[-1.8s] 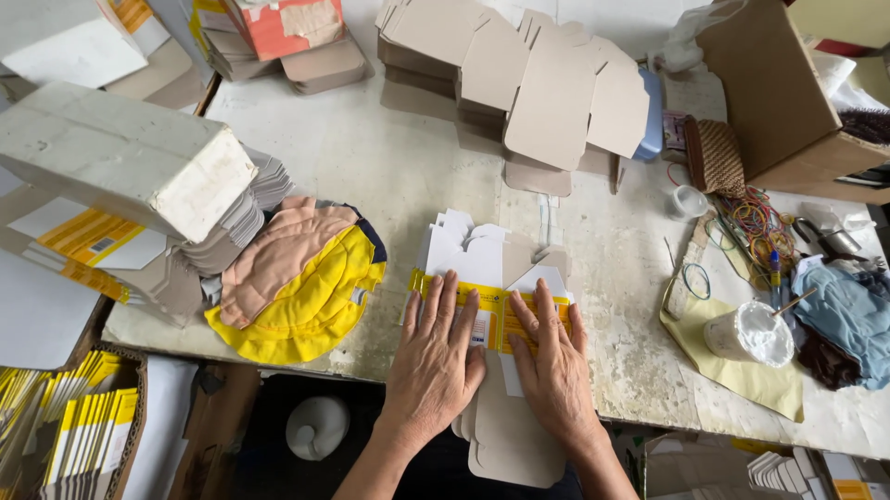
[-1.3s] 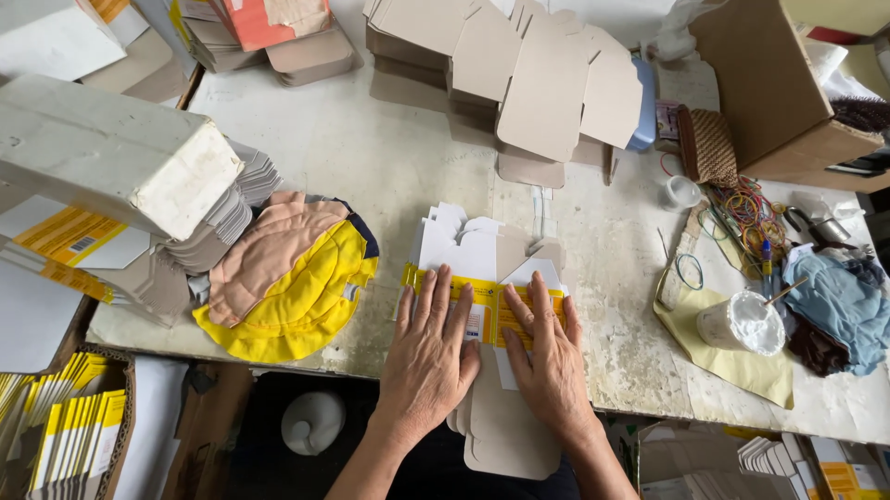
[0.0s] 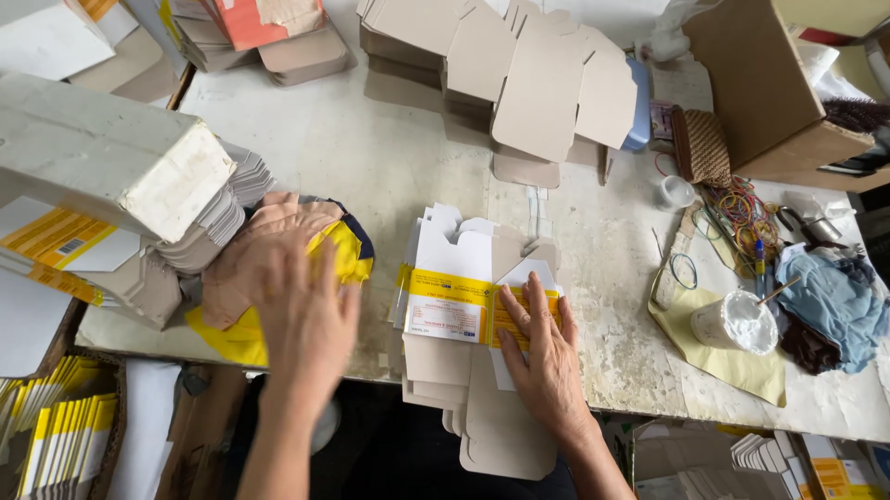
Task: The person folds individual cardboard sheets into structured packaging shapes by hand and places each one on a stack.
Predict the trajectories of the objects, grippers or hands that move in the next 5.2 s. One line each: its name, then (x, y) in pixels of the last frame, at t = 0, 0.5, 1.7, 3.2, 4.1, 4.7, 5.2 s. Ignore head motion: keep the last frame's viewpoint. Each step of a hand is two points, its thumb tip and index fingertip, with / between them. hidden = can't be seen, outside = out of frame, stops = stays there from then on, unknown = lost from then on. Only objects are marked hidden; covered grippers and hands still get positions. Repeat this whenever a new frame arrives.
yellow and peach cloth pad: (278, 275) (431, 299) (427, 299) (321, 250) stops
cardboard box blank with yellow print: (517, 72) (517, 72) (517, 72) (517, 72) (511, 52) (475, 315) (470, 331)
left hand: (354, 282)/(324, 238) (481, 309)/(490, 279) (484, 324)/(469, 298) (503, 333)/(509, 288) (503, 338)/(507, 293) (494, 339)/(481, 292) (438, 372)/(450, 352)
right hand: (505, 334)/(526, 278) (506, 329)/(556, 273) (518, 329)/(554, 277) (521, 288)/(567, 216) (534, 124)/(533, 53) (514, 335)/(538, 263) (491, 332)/(512, 275)

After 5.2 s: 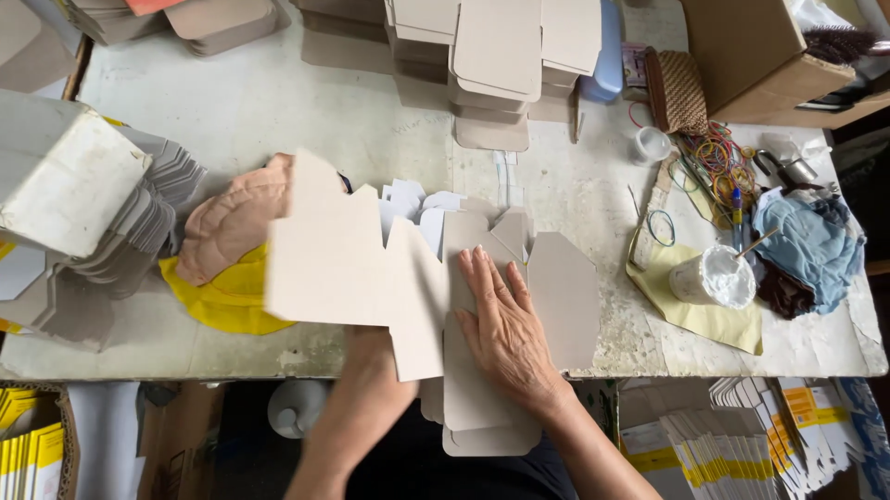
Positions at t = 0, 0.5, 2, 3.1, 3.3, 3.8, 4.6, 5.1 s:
yellow and peach cloth pad: (236, 243) (236, 243) (236, 243) (236, 243) (236, 243) (236, 243) (236, 243) (262, 235)
cardboard box blank with yellow print: (442, 306) (476, 302) (463, 305) (463, 309) (462, 308) (469, 313) (451, 295) (459, 302)
left hand: (412, 351)/(422, 330) (407, 325)/(417, 272) (442, 331)/(432, 286) (439, 331)/(429, 287) (438, 332)/(430, 286) (440, 337)/(430, 293) (443, 331)/(429, 282) (334, 259)/(327, 215)
right hand: (463, 308)/(480, 248) (493, 301)/(526, 237) (494, 301)/(467, 285) (506, 293)/(461, 275) (514, 341)/(471, 333) (627, 311)/(683, 236) (478, 308)/(504, 249) (477, 309)/(495, 250)

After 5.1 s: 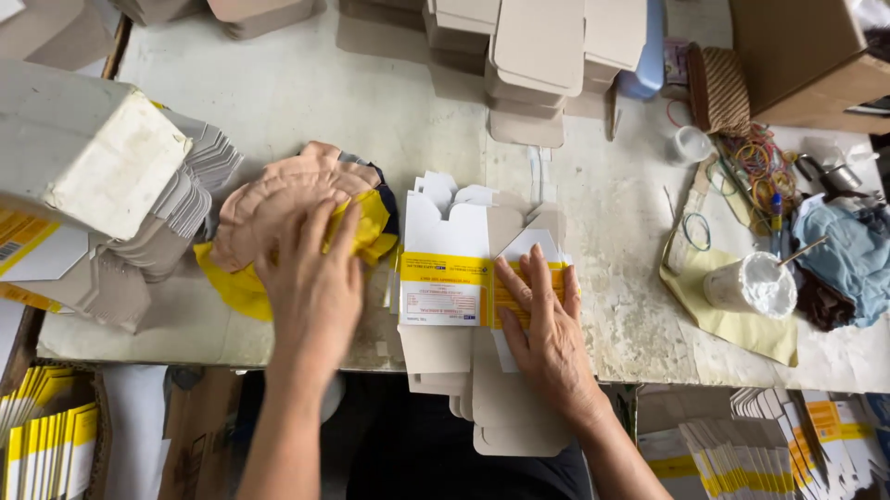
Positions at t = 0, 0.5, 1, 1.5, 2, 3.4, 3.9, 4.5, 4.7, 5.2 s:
yellow and peach cloth pad: (296, 229) (414, 280) (261, 303) (282, 294) stops
cardboard box blank with yellow print: (515, 28) (515, 28) (515, 28) (515, 28) (515, 28) (515, 28) outside outside outside outside
left hand: (361, 254)/(356, 208) (470, 304)/(478, 264) (338, 335)/(362, 281) (565, 435)/(528, 269) (505, 340)/(515, 236) (512, 302)/(498, 245) (511, 305)/(498, 247) stops
right hand: (505, 309)/(529, 250) (504, 313)/(557, 255) (505, 309)/(552, 250) (496, 313)/(560, 249) (504, 306)/(562, 246) (527, 89)/outside (545, 10)/outside (535, 47)/outside outside (547, 27)/outside

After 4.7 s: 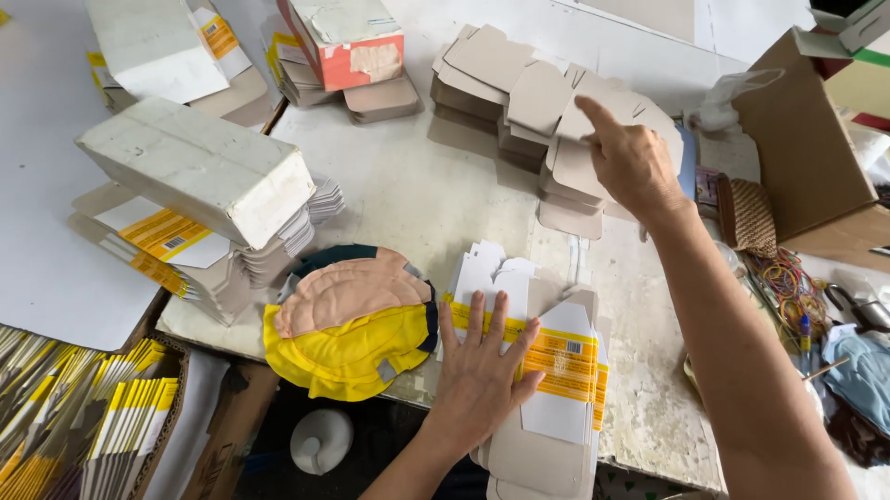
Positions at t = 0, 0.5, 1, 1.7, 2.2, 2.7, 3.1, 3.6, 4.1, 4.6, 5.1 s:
cardboard box blank with yellow print: (570, 111) (574, 117) (529, 371) (514, 384) (509, 383) (530, 384) (527, 379) (537, 370) (544, 382) (534, 382) (535, 380)
left hand: (539, 376)/(533, 320) (539, 381)/(532, 325) (528, 376)/(519, 324) (537, 393)/(514, 323) (447, 398)/(458, 370) (486, 396)/(492, 343) (511, 403)/(510, 347) (516, 405)/(513, 363) (521, 406)/(516, 359) stops
right hand: (598, 129)/(584, 89) (602, 153)/(589, 98) (597, 480)/(576, 395) (535, 384)/(534, 326) (521, 380)/(542, 326) (567, 406)/(614, 335) (523, 388)/(571, 328) (795, 441)/(791, 402) (862, 470)/(887, 427) (565, 373)/(547, 353) (574, 385)/(543, 355)

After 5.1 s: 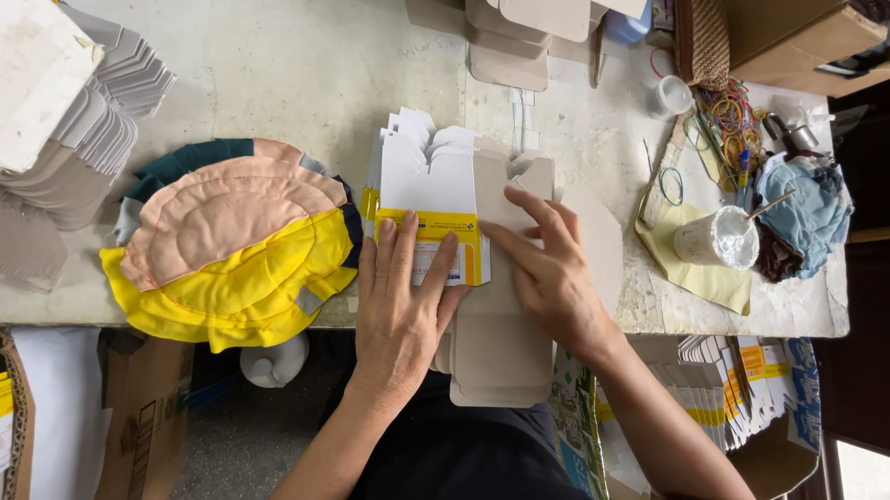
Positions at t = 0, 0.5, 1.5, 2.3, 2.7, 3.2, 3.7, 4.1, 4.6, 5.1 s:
cardboard box blank with yellow print: (528, 11) (528, 11) (528, 11) (528, 11) (528, 11) (528, 11) (528, 11) outside (456, 268) (439, 260)
left hand: (468, 288)/(448, 241) (469, 290)/(450, 241) (467, 292)/(450, 242) (465, 291)/(452, 245) (465, 292)/(450, 243) (463, 292)/(451, 239) (478, 309)/(473, 253) (473, 309)/(469, 254) (445, 313)/(443, 283) (389, 326)/(388, 318)
right hand: (521, 259)/(485, 232) (538, 260)/(488, 227) (533, 265)/(485, 234) (543, 252)/(545, 168) (656, 269)/(742, 188) (499, 269)/(552, 198) (583, 103)/(632, 10) (544, 11)/outside (544, 370)/(522, 276) (465, 275)/(496, 212)

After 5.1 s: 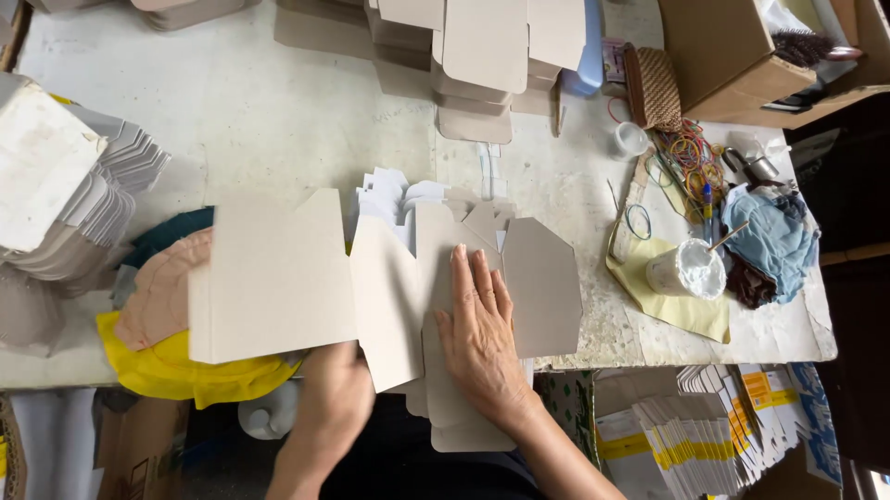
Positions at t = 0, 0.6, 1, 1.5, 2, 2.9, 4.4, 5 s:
cardboard box blank with yellow print: (417, 299) (445, 301) stops
left hand: (372, 363)/(372, 355) (412, 329)/(394, 268) (426, 333)/(405, 277) (427, 336)/(418, 277) (429, 328)/(424, 274) (433, 327)/(428, 276) (433, 333)/(411, 278) (432, 333)/(409, 280)
right hand: (442, 312)/(465, 253) (454, 324)/(491, 245) (439, 337)/(466, 250) (441, 333)/(460, 254) (443, 333)/(471, 245) (670, 296)/(689, 257) (486, 293)/(447, 270) (488, 309)/(454, 294)

